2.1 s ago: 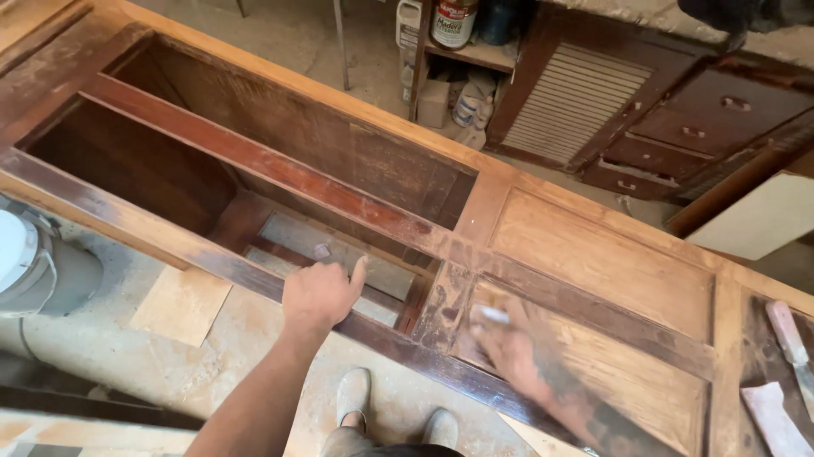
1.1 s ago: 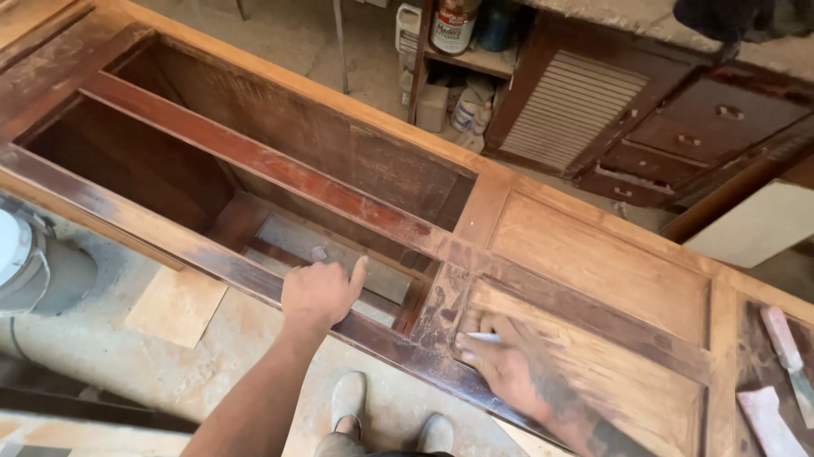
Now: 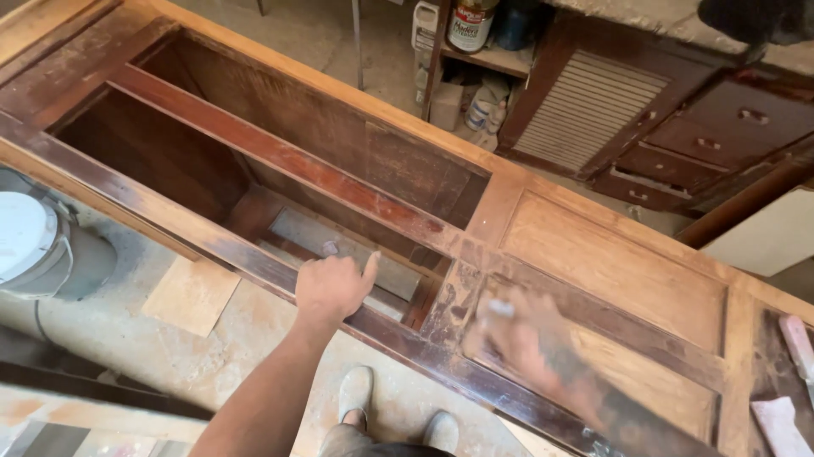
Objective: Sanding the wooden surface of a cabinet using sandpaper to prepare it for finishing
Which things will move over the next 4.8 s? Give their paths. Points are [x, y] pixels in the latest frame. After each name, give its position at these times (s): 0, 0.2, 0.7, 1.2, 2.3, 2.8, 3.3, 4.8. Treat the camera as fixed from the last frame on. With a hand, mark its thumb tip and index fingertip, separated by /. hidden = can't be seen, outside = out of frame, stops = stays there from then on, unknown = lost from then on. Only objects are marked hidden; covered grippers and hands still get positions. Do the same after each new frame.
folded pale sandpaper: [500, 307] [492, 320] [495, 315] [492, 319] [508, 293] [512, 331] [480, 334] [501, 353]
right hand: [481, 323]/[483, 319] [471, 340]/[471, 329] [479, 329]/[488, 318] [475, 332]/[479, 323] [481, 343]/[475, 338] [515, 337]/[500, 326] [469, 344]/[481, 340] [479, 358]/[486, 358]

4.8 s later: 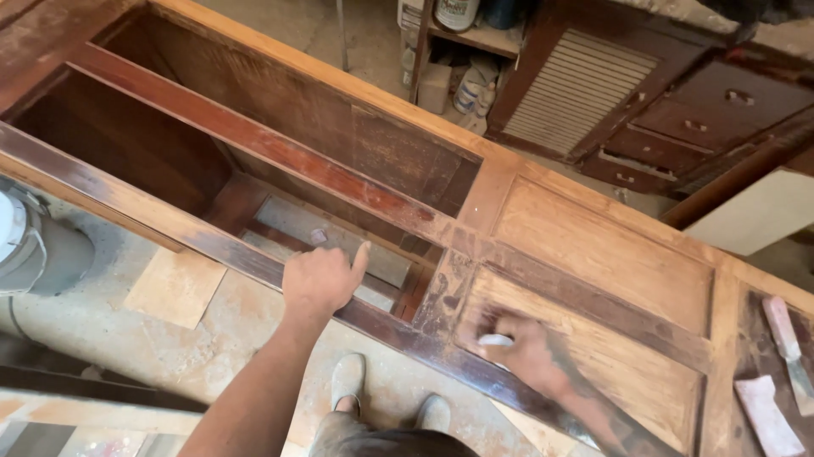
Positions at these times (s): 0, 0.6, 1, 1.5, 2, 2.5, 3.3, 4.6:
folded pale sandpaper: [495, 340] [483, 333] [501, 345] [468, 332] [492, 312] [479, 336] [487, 303] [474, 332]
right hand: [473, 346]/[480, 346] [465, 342]/[462, 328] [480, 347]/[494, 345] [458, 339]/[464, 334] [470, 330]/[482, 330] [466, 343]/[479, 341] [478, 317]/[482, 321] [456, 337]/[464, 339]

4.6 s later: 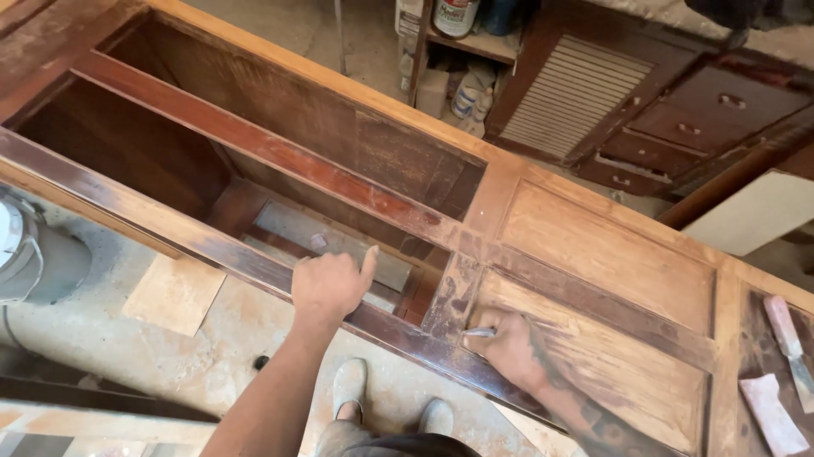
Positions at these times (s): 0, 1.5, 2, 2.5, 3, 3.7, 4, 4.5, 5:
folded pale sandpaper: [481, 333] [488, 308] [476, 321] [475, 332] [487, 308] [577, 370] [519, 344] [554, 390] [504, 366]
left hand: [373, 247]/[345, 282] [374, 248]/[343, 279] [372, 248]/[343, 282] [377, 249]/[344, 280] [377, 248]/[346, 280] [379, 246]/[346, 294] [382, 247]/[343, 283] [373, 254]/[341, 291] [380, 265]/[347, 285]
right hand: [463, 338]/[472, 340] [472, 325]/[482, 321] [467, 334]/[477, 338] [463, 343]/[469, 339] [472, 330]/[480, 326] [566, 380]/[563, 366] [514, 355]/[512, 338] [565, 398]/[548, 374] [527, 391]/[495, 347]

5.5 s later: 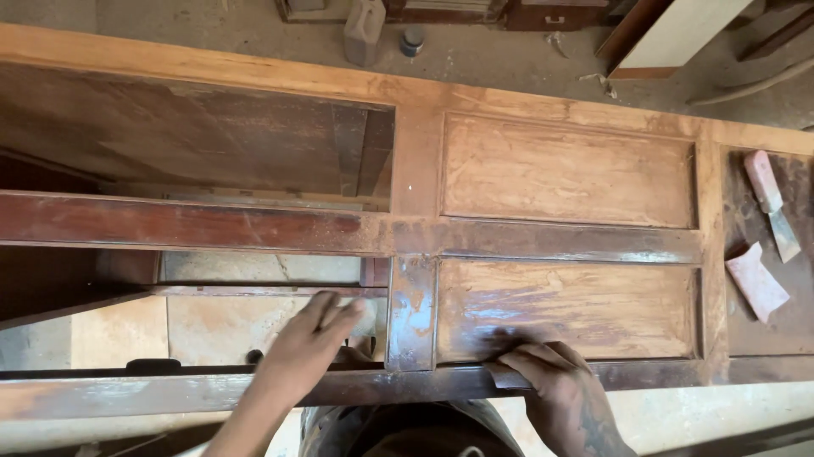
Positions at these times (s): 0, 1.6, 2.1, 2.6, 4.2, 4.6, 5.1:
folded pale sandpaper: [506, 376] hidden hidden outside [497, 349] [554, 351] [504, 350]
left hand: [357, 305]/[337, 297] [434, 311]/[444, 315] [429, 295]/[450, 305] [437, 297]/[430, 279] [257, 321]/[246, 363] [264, 324]/[242, 346] [260, 324]/[243, 365]

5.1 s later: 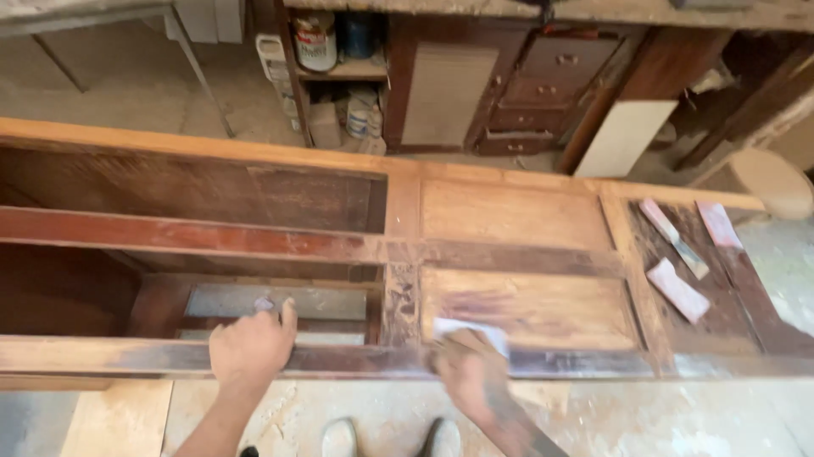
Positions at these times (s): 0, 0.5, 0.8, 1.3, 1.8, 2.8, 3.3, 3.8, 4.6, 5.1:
folded pale sandpaper: [472, 333] [457, 332] [526, 338] [493, 336] [604, 339] [483, 329] [461, 333] [492, 332] [482, 331] [528, 332]
right hand: [440, 354]/[437, 364] [426, 349]/[420, 341] [500, 356]/[485, 366] [468, 356]/[464, 347] [604, 353]/[590, 349] [477, 344]/[480, 318] [457, 343]/[464, 323] [482, 342]/[487, 326] [474, 343]/[482, 322] [520, 348]/[529, 323]

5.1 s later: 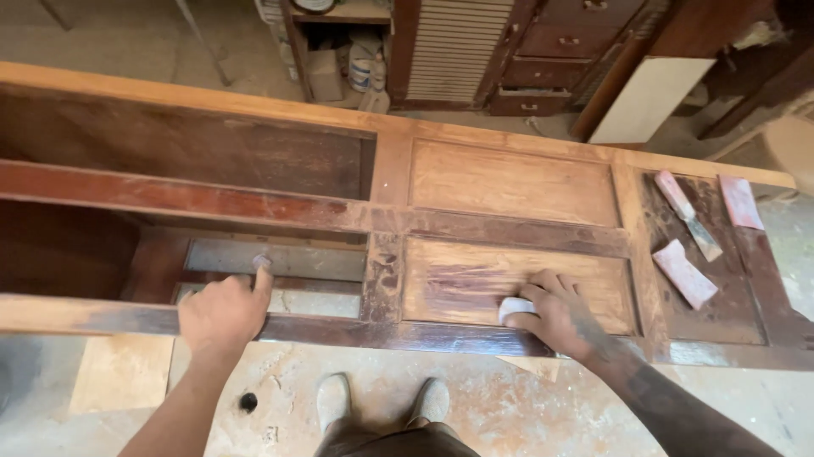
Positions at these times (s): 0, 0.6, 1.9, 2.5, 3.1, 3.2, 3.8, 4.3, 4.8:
folded pale sandpaper: [515, 307] [425, 301] [432, 291] [436, 282] [449, 293] [435, 273] [456, 301] [423, 271] [444, 304]
right hand: [505, 323]/[518, 297] [415, 314]/[430, 294] [407, 306]/[429, 279] [424, 303]/[434, 285] [434, 311]/[440, 289] [428, 291]/[434, 271] [444, 327]/[455, 305] [415, 289]/[421, 279] [425, 318]/[438, 307]

